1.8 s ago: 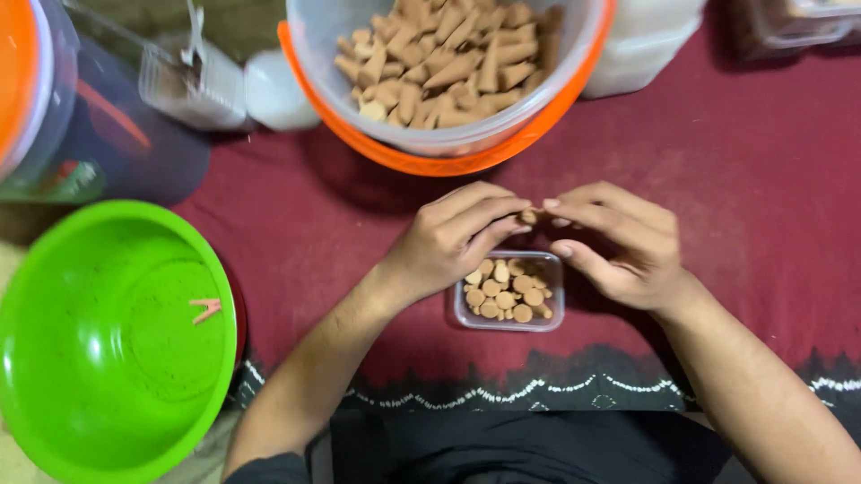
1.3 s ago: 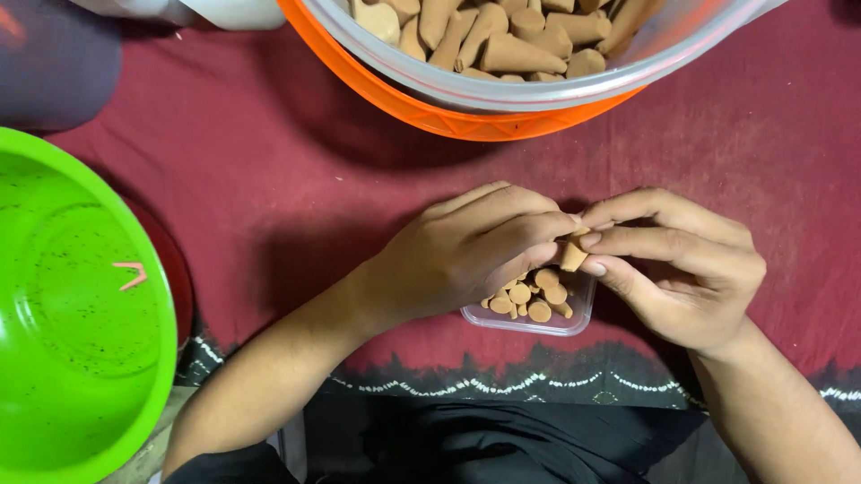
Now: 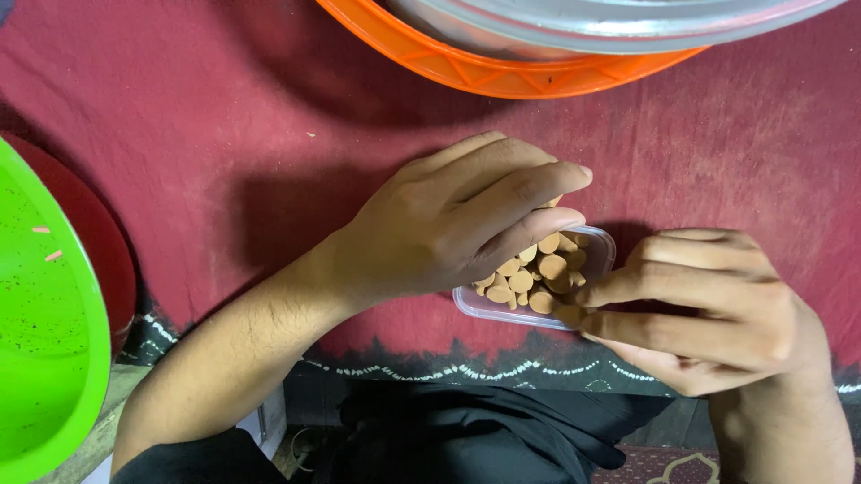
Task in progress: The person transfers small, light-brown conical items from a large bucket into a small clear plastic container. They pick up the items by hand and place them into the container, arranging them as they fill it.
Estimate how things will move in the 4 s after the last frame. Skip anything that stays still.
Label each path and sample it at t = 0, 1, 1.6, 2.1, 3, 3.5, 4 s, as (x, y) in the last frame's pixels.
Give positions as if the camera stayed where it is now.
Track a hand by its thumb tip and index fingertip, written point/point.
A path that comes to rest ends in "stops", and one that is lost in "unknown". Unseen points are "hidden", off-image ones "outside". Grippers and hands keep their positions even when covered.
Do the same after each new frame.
light-brown cone: (552, 202) (555, 192) (576, 245) (694, 230) (589, 293) (537, 310) (535, 308)
left hand: (577, 220)/(574, 179) (578, 212)/(578, 171) (586, 259)/(597, 231) (588, 250)/(596, 188) (533, 268)/(583, 184) (504, 268)/(576, 201) (516, 268)/(573, 207)
right hand: (587, 327)/(590, 327) (582, 353)/(571, 318) (595, 260)/(610, 243) (686, 236)/(707, 201) (604, 304)/(612, 276) (565, 334)/(552, 315) (551, 336)/(526, 319)

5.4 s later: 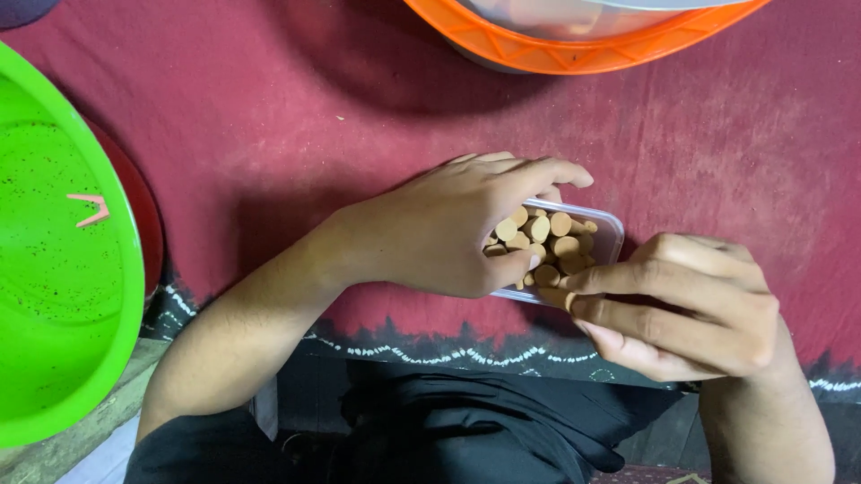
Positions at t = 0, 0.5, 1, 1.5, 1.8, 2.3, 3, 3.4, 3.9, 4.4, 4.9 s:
light-brown cone: (557, 297) (559, 297) (557, 308) (533, 305) (508, 302) (505, 300) (503, 298) (555, 288) (525, 270) (542, 270) (584, 245)
left hand: (522, 253)/(584, 186) (555, 273)/(586, 191) (488, 256)/(580, 185) (505, 257)/(558, 225) (506, 256)/(561, 232) (507, 259)/(562, 232) (498, 241)/(561, 233) (499, 272)/(560, 242) (488, 249)/(561, 246) (496, 251)/(568, 238) (541, 242)/(557, 232)
right hand: (586, 322)/(577, 308) (587, 326)/(578, 320) (570, 329)/(575, 327) (553, 328)/(552, 319) (528, 324)/(517, 314) (507, 315)/(520, 315) (491, 313)/(506, 303) (569, 304)/(584, 298) (536, 289)/(539, 283) (556, 290)/(561, 285) (602, 251)/(621, 248)

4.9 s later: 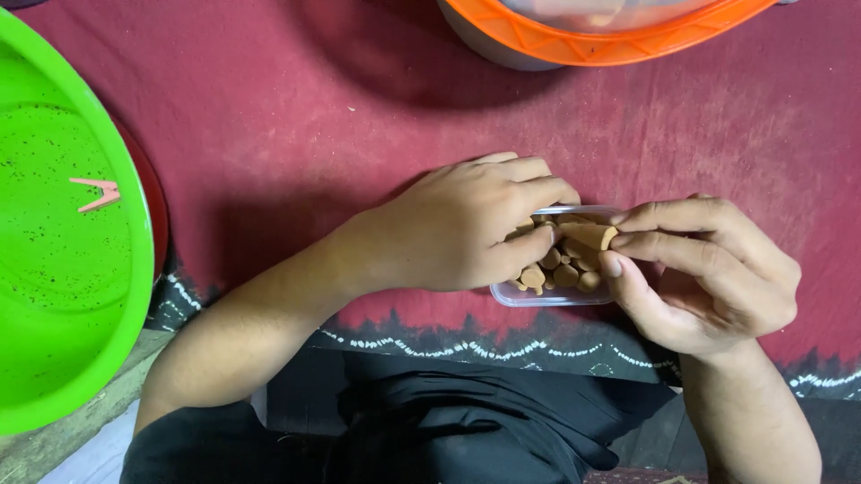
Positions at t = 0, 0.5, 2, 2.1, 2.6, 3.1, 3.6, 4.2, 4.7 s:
light-brown cone: (591, 235) (563, 226) (586, 225) (587, 225) (614, 259) (603, 269) (599, 273) hidden hidden
left hand: (549, 231)/(564, 223) (535, 235)/(557, 229) (563, 226)/(571, 217) (566, 227)/(571, 220) (578, 262)/(564, 229) (573, 265)/(570, 224) (578, 269)/(572, 225) (601, 228)/(604, 199) (598, 181)/(598, 183)
right hand: (608, 241)/(627, 238) (574, 235)/(587, 231) (584, 238)/(600, 238) (590, 241)/(603, 237) (630, 265)/(647, 258) (611, 270)/(628, 278) (607, 282)/(601, 274) (611, 276)/(610, 262) (693, 199)/(698, 185)

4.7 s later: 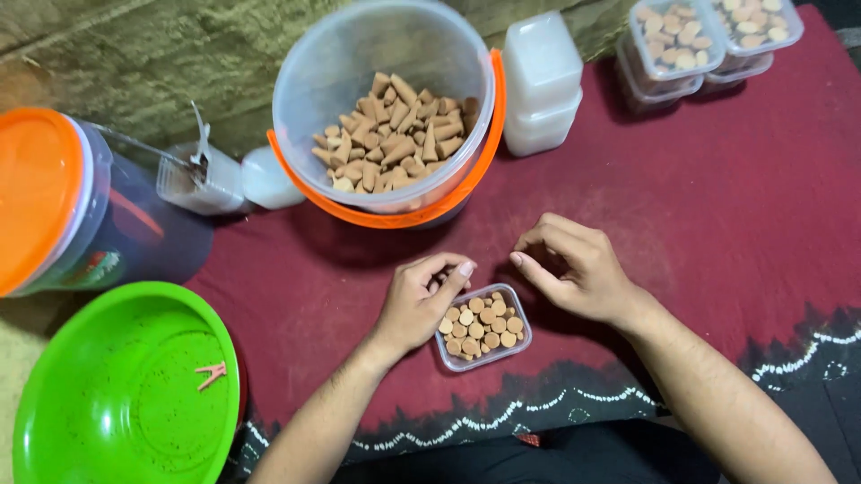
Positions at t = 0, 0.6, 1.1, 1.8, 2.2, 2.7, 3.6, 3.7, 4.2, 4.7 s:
stack of empty plastic containers: (542, 83) (542, 83) (534, 80) (571, 88) (593, 202) (517, 237) (509, 247) (518, 247) (526, 242) (537, 235)
clear plastic lid: hidden hidden hidden hidden hidden hidden hidden hidden (418, 284) (439, 293)
left hand: (468, 268)/(476, 269) (436, 240)/(447, 245) (435, 239)/(438, 254) (440, 240)/(442, 243) (459, 280)/(460, 253) (449, 316)/(430, 214) (442, 328)/(419, 227) (447, 334)/(423, 224) (432, 341)/(403, 214) (454, 342)/(401, 227)
right hand: (514, 259)/(513, 251) (513, 187)/(607, 75) (486, 136)/(593, 51) (523, 154)/(657, 51) (543, 279)/(738, 184) (487, 320)/(635, 210) (478, 326)/(630, 217) (488, 325)/(642, 217) (483, 316)/(656, 237) (497, 323)/(667, 217)

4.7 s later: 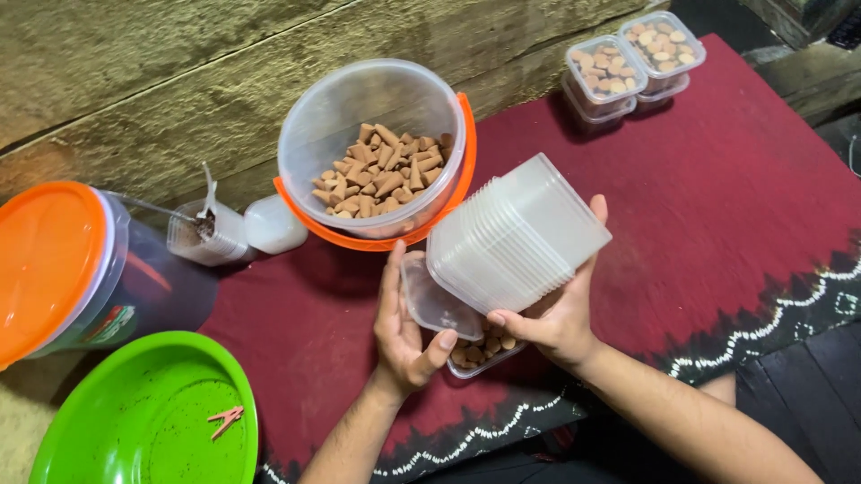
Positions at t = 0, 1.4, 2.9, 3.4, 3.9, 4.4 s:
small clear plastic container of cones: (483, 347) (493, 326) (496, 320) (498, 320) (501, 326) (514, 321)
stack of empty plastic containers: (517, 237) (517, 124) (510, 109) stops
clear plastic lid: (439, 296) (496, 319) (495, 315) (498, 316) (503, 321) (517, 316)
left hand: (457, 337)/(398, 243) (515, 354)/(512, 291) (518, 349)/(528, 302) (518, 344)/(534, 308) (522, 351)/(541, 313) (556, 334)/(546, 271)
right hand: (493, 320)/(620, 206) (506, 183)/(562, 98) (509, 204)/(505, 174) (506, 209)/(502, 179) stops

